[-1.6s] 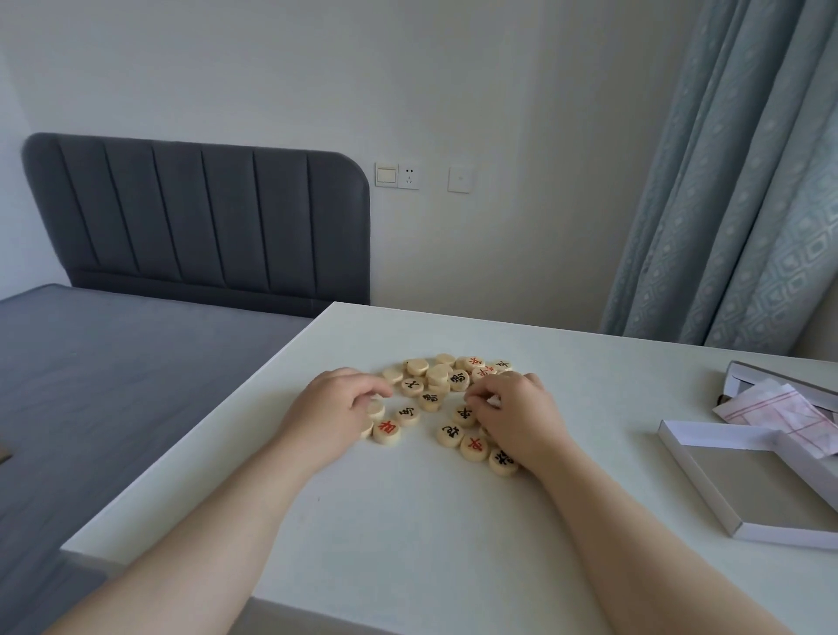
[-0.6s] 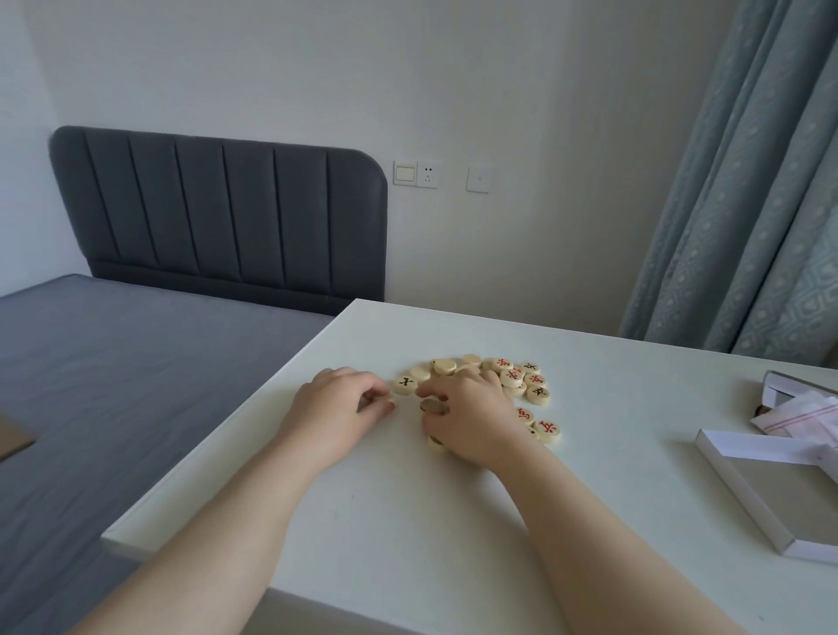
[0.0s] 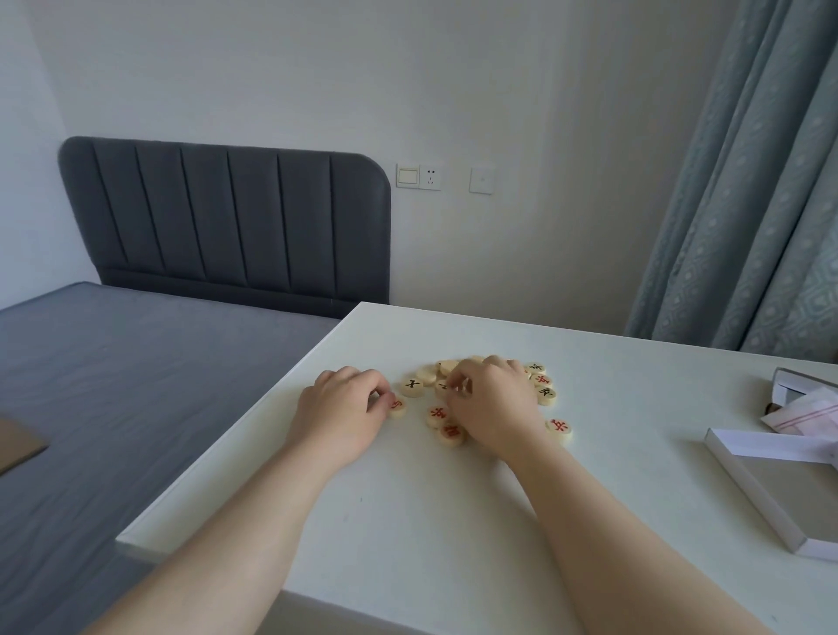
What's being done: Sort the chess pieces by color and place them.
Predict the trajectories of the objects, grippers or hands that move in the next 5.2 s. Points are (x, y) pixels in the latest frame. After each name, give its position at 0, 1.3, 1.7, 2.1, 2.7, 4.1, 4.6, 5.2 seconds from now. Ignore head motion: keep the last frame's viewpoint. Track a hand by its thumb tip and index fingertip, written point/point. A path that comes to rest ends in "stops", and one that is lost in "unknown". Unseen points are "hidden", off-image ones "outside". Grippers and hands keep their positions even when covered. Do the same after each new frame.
left hand: (386, 382)/(388, 389) (423, 377)/(437, 365) (416, 368)/(427, 365) (417, 386)/(454, 374) (424, 378)/(446, 370) (448, 364)/(451, 355) (440, 363)/(455, 372) (489, 380)/(503, 369)
right hand: (450, 379)/(447, 382) (478, 375)/(477, 394) (484, 373)/(471, 365) (463, 388)/(434, 371) (461, 376)/(457, 383) (478, 367)/(459, 357) (489, 359)/(476, 363) (563, 383)/(530, 356)

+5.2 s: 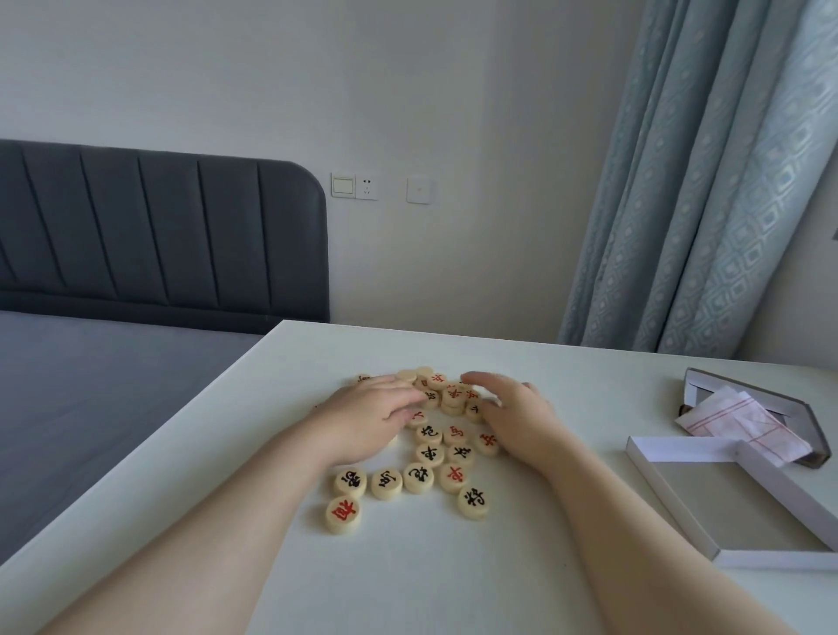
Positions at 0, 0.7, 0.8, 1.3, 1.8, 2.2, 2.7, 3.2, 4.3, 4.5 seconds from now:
round chess piece, red elephant: (343, 513) (343, 513) (343, 513) (343, 513) (343, 513) (343, 513) (343, 513) (343, 513) (373, 474) (369, 455)
left hand: (413, 401)/(430, 387) (395, 391)/(418, 382) (392, 381)/(416, 371) (388, 385)/(400, 367) (381, 379)/(393, 380) (395, 388)/(403, 382) (387, 378)/(404, 376) (378, 376)/(380, 372) (403, 420)/(408, 391) (375, 392)/(398, 373)
right hand: (490, 399)/(457, 372) (466, 402)/(438, 380) (470, 388)/(439, 365) (435, 403)/(414, 396) (414, 377)/(401, 379) (423, 385)/(407, 376) (423, 387)/(403, 389) (442, 387)/(427, 373) (456, 388)/(438, 374) (432, 381)/(412, 369)

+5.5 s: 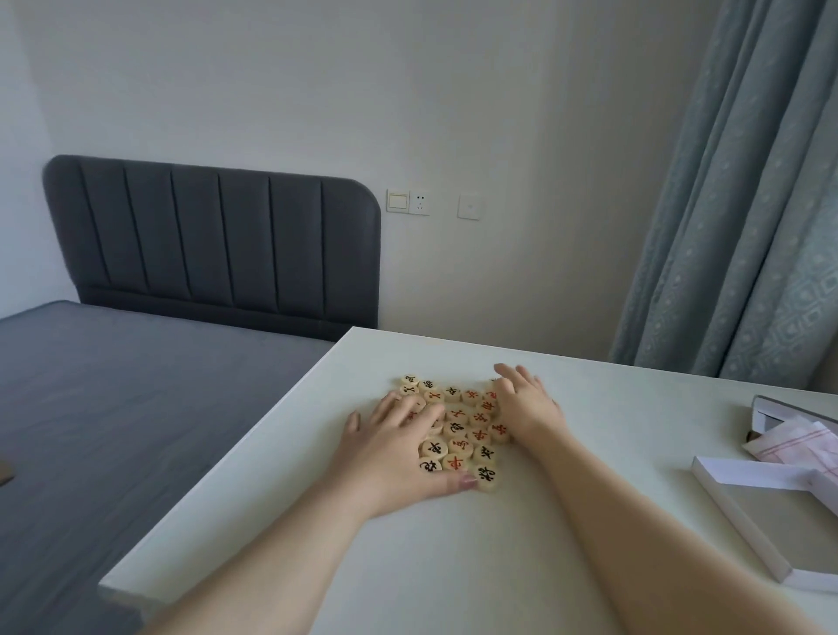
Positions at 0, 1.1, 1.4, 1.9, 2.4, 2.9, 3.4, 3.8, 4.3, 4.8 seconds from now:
round chess piece, black cannon: (429, 466) (451, 493) stops
left hand: (475, 473)/(447, 396) (414, 493)/(405, 432) (365, 474)/(380, 401) (372, 464)/(364, 419) (378, 432)/(378, 389) (397, 451)/(404, 417) (384, 406)/(410, 398) (403, 406)/(420, 388) (399, 401)/(417, 394) (394, 405)/(403, 388)
right hand: (502, 382)/(493, 362) (458, 488)/(447, 447) (477, 478)/(470, 414) (463, 478)/(431, 458) (402, 448)/(393, 413) (418, 457)/(398, 449) (472, 410)/(449, 402) (438, 396)/(412, 392) (431, 401)/(420, 400) (433, 399)/(425, 388)

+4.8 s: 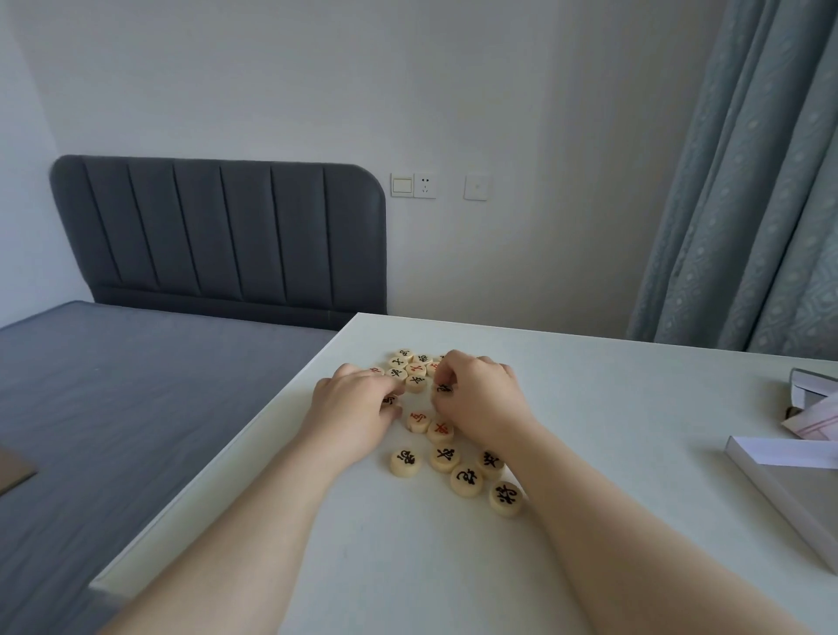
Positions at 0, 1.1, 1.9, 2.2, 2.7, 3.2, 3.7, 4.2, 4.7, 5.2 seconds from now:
round chess piece, black soldier: hidden hidden hidden hidden (507, 406) (518, 449) (502, 469) stops
left hand: (401, 390)/(410, 372) (375, 415)/(408, 392) (420, 383)/(429, 366) (418, 390)/(436, 372) (418, 385)/(441, 380) (413, 428)/(428, 411) (404, 431)/(432, 418) (352, 401)/(352, 363) (400, 399)/(411, 368) (430, 425)/(417, 364)
right hand: (442, 383)/(433, 372) (546, 427)/(503, 393) (491, 384)/(472, 372) (488, 387)/(473, 377) (497, 399)/(481, 388) (514, 447)/(511, 438) (520, 451)/(477, 440) (497, 412)/(464, 375) (439, 421)/(447, 358) (427, 414)/(435, 352)

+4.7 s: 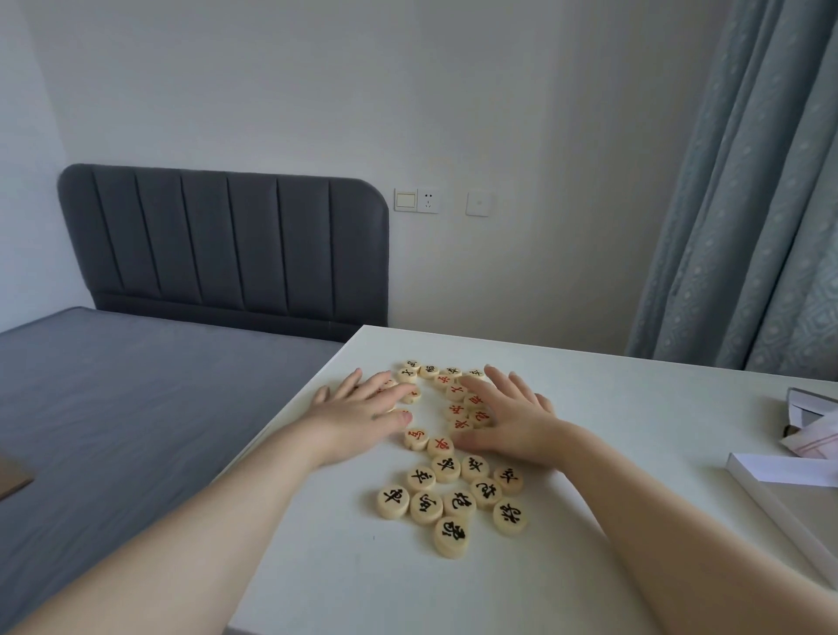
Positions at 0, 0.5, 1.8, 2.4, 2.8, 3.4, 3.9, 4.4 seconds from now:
round chess piece, red soldier: (440, 446) (447, 444) (477, 427) stops
left hand: (409, 412)/(418, 381) (438, 438)/(424, 377) (393, 362)/(415, 362) (386, 356)/(403, 374) (369, 369)/(378, 384) (389, 457)/(433, 427) (378, 382)/(411, 366) (414, 361)/(419, 343)
right hand: (446, 434)/(454, 371) (435, 427)/(443, 366) (461, 361)/(447, 356) (471, 362)/(454, 351) (495, 361)/(487, 374) (528, 427)/(492, 429) (507, 388)/(480, 369) (435, 358)/(426, 352)

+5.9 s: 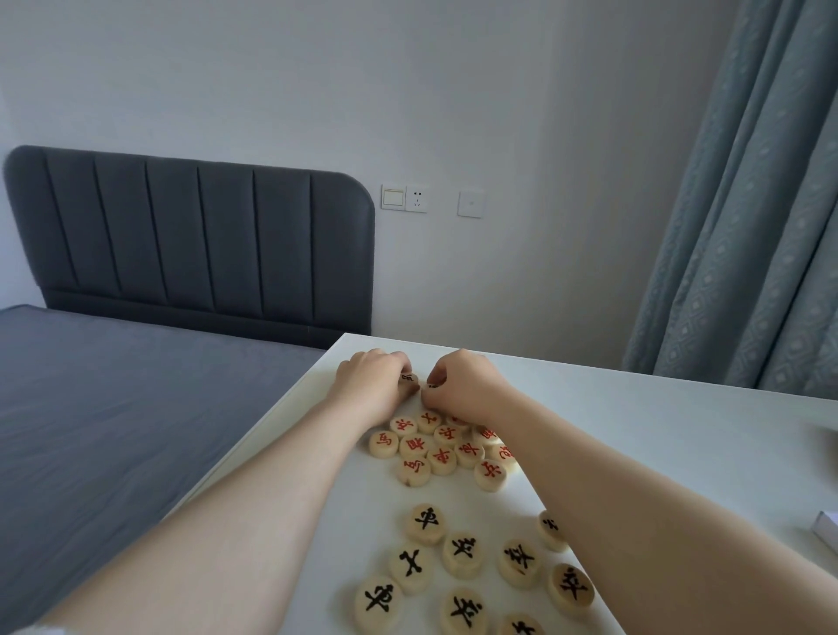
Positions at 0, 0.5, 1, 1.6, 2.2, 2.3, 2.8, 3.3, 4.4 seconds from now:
round chess piece, black horse: (409, 380) (411, 367) (371, 475) hidden hidden hidden hidden (353, 546) (353, 546)
round chess piece, black elephant: (427, 388) (445, 378) (549, 476) hidden hidden hidden hidden (541, 612) (541, 612)
left hand: (412, 370)/(406, 367) (423, 360)/(409, 357) (389, 476)/(376, 452) outside/(494, 543) (469, 611)/(465, 507) (464, 600)/(463, 503) (386, 522)/(422, 464) (395, 470)/(390, 387) (408, 407)/(380, 345)
right hand: (429, 392)/(428, 394) (441, 379)/(439, 382) (542, 475)/(528, 458) (612, 565)/(561, 505) (489, 558)/(458, 484) (482, 561)/(451, 492) (505, 525)/(478, 448) (507, 451)/(492, 404) (404, 365)/(401, 343)

